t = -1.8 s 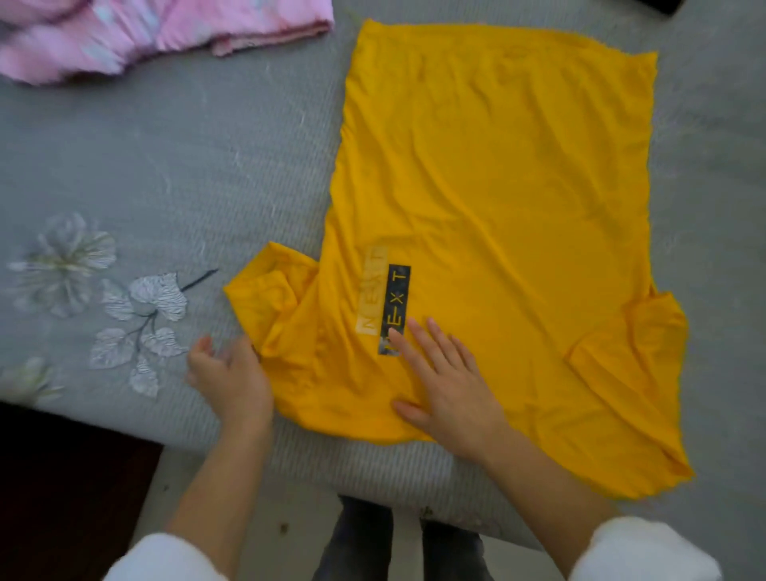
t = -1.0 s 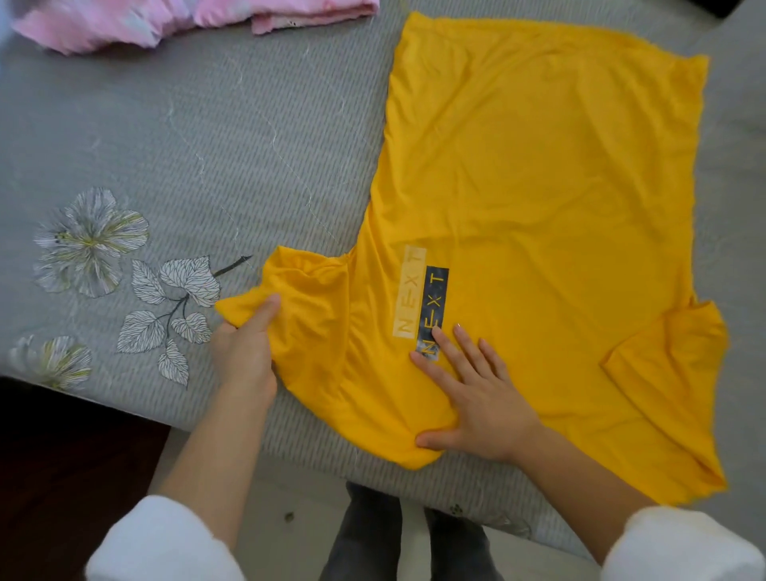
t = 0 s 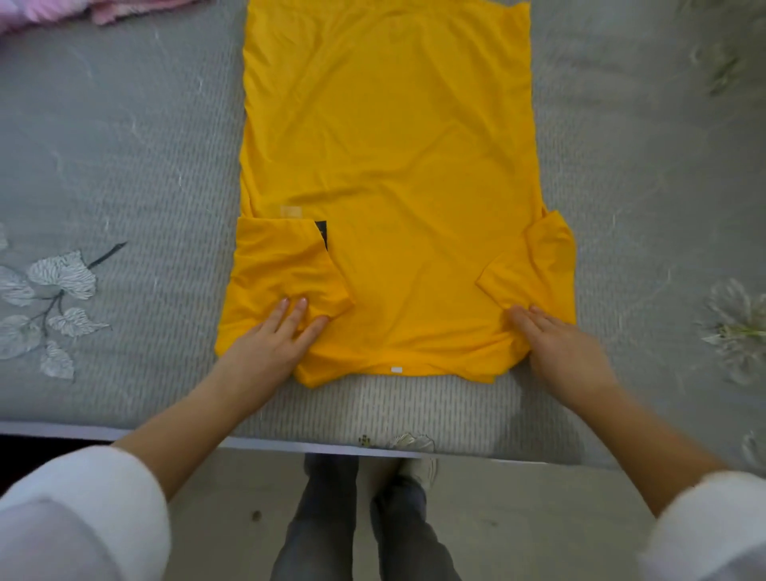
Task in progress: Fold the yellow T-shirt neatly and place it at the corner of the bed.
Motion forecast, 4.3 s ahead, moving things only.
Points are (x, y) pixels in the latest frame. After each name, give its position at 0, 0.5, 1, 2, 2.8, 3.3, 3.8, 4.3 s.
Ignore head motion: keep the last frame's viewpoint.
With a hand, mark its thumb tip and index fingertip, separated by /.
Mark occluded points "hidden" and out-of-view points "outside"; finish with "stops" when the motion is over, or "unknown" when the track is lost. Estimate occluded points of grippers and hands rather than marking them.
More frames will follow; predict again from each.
yellow T-shirt: (395, 192) (418, 295) (399, 238) (400, 213) (415, 202) (406, 233) (389, 232) (368, 215)
left hand: (285, 382)/(331, 307) (288, 444)/(303, 447) (259, 217)/(286, 238) (334, 175)/(315, 156) (301, 279)/(253, 266) (250, 312)/(203, 310) (560, 370)/(518, 310) (450, 282)/(466, 279)
right hand: (536, 354)/(517, 315) (591, 425)/(610, 433) (546, 213)/(540, 229) (489, 175)/(504, 151) (541, 240)/(558, 214) (548, 302)/(562, 311) (521, 185)/(543, 179) (481, 138)/(489, 137)

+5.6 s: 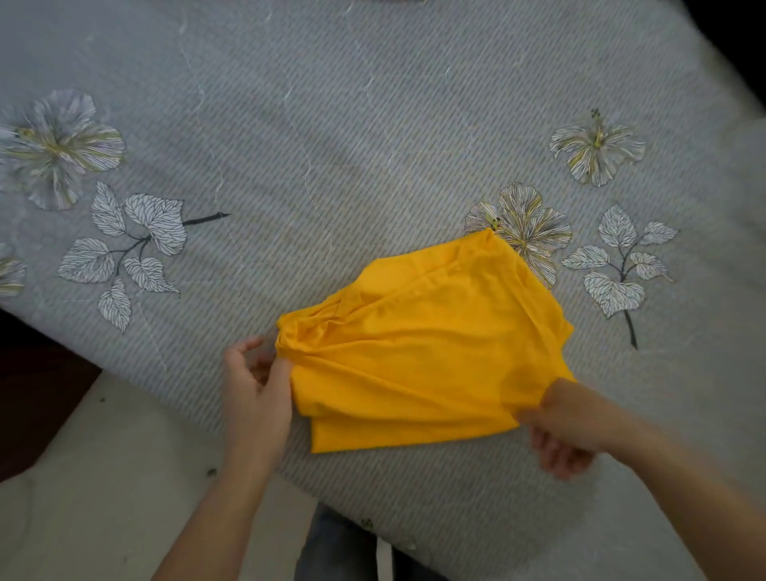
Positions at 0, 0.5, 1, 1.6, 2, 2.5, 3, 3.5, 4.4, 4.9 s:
yellow T-shirt: (431, 350) (434, 350) (477, 357) outside hidden outside outside outside outside outside
left hand: (293, 344)/(268, 332) (345, 315)/(329, 281) (405, 355)/(399, 334) unknown
right hand: (516, 417)/(539, 450) (466, 274)/(459, 232) (609, 378)/(644, 390) unknown

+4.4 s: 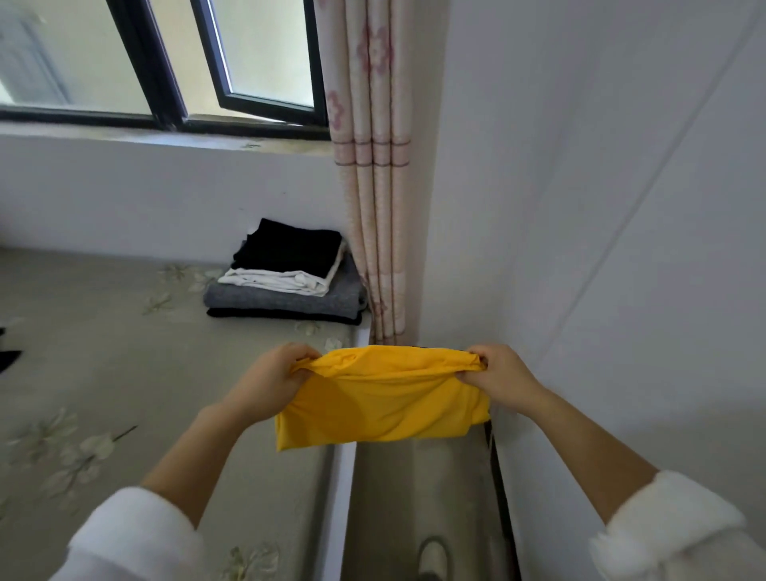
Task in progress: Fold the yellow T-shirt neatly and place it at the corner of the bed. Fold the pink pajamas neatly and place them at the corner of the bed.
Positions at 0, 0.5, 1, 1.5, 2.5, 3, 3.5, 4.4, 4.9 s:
yellow T-shirt: (383, 395) (334, 282) (285, 234) (292, 253) (291, 247) (297, 245) (297, 245) hidden hidden
left hand: (308, 369)/(322, 358) (264, 270)/(283, 255) (224, 209)/(236, 205) (253, 214)/(263, 212) (275, 231)/(269, 237) (269, 277)/(259, 279) (203, 389)/(182, 395) unknown
right hand: (456, 374)/(463, 378) (381, 252)/(383, 253) (322, 214)/(326, 215) (327, 219)/(326, 218) (302, 235)/(309, 231) (303, 261)/(296, 248) (254, 338)/(225, 321) unknown

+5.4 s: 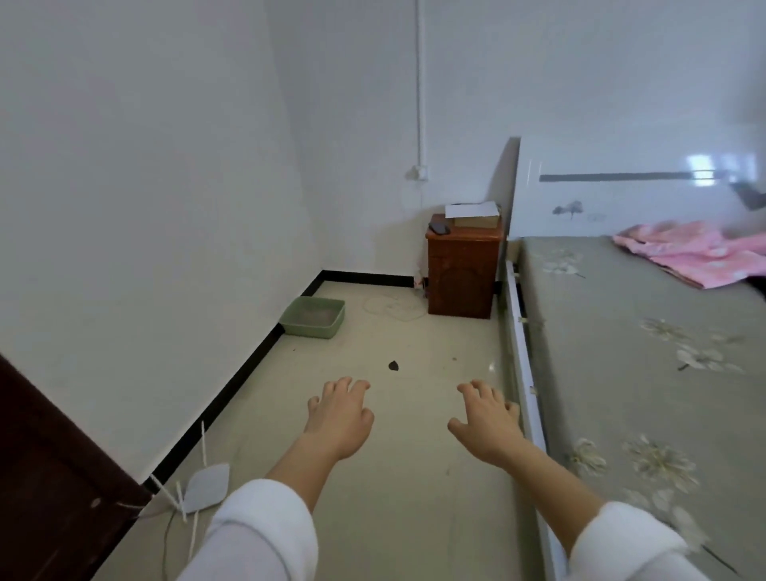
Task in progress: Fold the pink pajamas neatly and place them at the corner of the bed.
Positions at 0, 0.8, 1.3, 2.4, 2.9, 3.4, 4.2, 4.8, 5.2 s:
pink hooded pajama top: (697, 252) (697, 252) (697, 252) (697, 252) (697, 252) (677, 263) (604, 289) (583, 286) (631, 255)
left hand: (365, 402)/(367, 376) (474, 250)/(479, 245) (491, 210)/(498, 205) (594, 224)/(597, 226) (602, 255)/(605, 256) (602, 249)/(603, 257) (612, 270)/(602, 283) (585, 249)/(584, 248) (643, 199)/(637, 198)
right hand: (450, 416)/(459, 382) (521, 268)/(533, 258) (525, 225)/(540, 219) (621, 229)/(636, 232) (647, 251)/(663, 242) (645, 260)/(645, 264) (569, 288)/(566, 287) (619, 293)/(636, 301) (695, 251)/(692, 247)

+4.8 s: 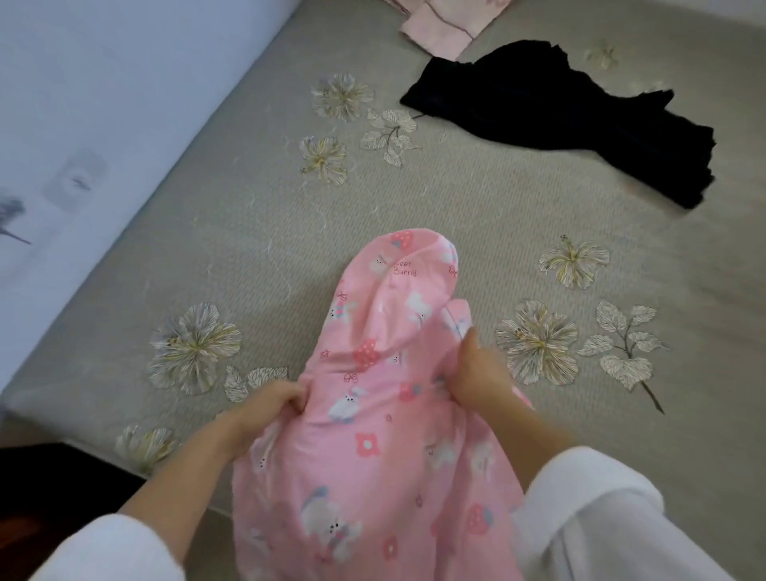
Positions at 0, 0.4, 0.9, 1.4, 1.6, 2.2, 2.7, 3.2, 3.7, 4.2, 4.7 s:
pink hooded pajama top: (383, 431) (401, 299) (490, 269) (454, 334) (453, 336) (459, 406) (449, 405) (471, 390) (459, 372) (449, 343) (459, 339)
left hand: (309, 409)/(301, 405) (316, 149)/(289, 164) (343, 334)/(355, 340) (426, 370)/(396, 308) (447, 371)/(432, 309) outside/(287, 573) (367, 356)/(357, 357) (439, 417)/(445, 389) (395, 288)/(397, 269) (442, 351)/(431, 327) (426, 365)/(431, 342)
right hand: (450, 372)/(470, 344) (590, 223)/(600, 228) (633, 391)/(638, 356) (488, 401)/(501, 362) (480, 418)/(510, 368) (555, 483)/(577, 488) (440, 479)/(487, 455) (497, 455)/(491, 447) (595, 374)/(602, 372) (474, 363)/(486, 363) (510, 410)/(501, 386)

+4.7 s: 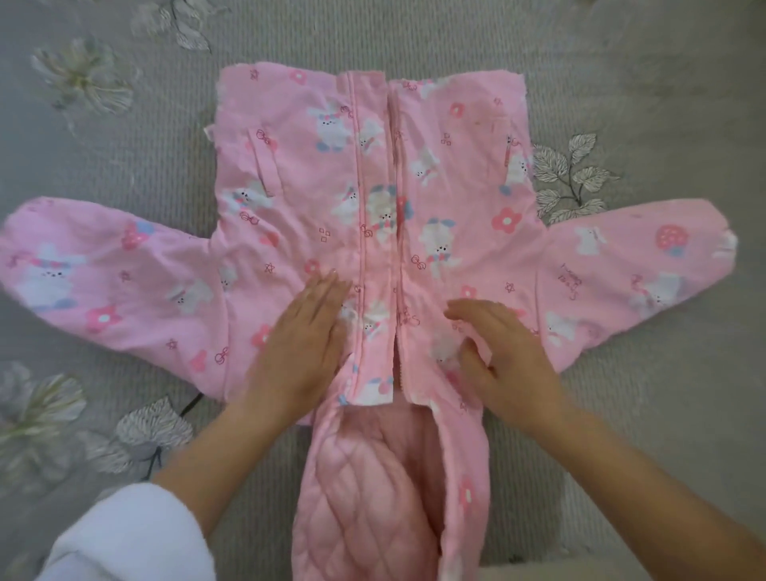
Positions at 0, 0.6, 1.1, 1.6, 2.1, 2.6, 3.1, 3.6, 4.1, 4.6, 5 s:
pink hooded pajama top: (381, 264) (388, 290) (389, 263) (380, 244) (382, 234) (367, 239) (376, 239) (375, 255) (382, 250) (386, 253) (429, 438)
left hand: (345, 319)/(345, 284) (366, 452)/(388, 463) (404, 328)/(397, 257) (433, 299)/(401, 231) (435, 296)/(400, 224) (426, 296)/(406, 224) (166, 328)/(94, 363) (253, 269)/(225, 225) (298, 305)/(298, 253) (263, 357)/(299, 300) (316, 570)/(341, 517)
right hand: (466, 335)/(446, 307) (472, 456)/(451, 444) (432, 289)/(432, 244) (615, 298)/(641, 307) (548, 185)/(566, 146) (410, 223)/(430, 181) (357, 246)/(403, 187) (364, 275)/(401, 213) (474, 290)/(473, 236) (493, 355)/(467, 311) (620, 495)/(558, 467)

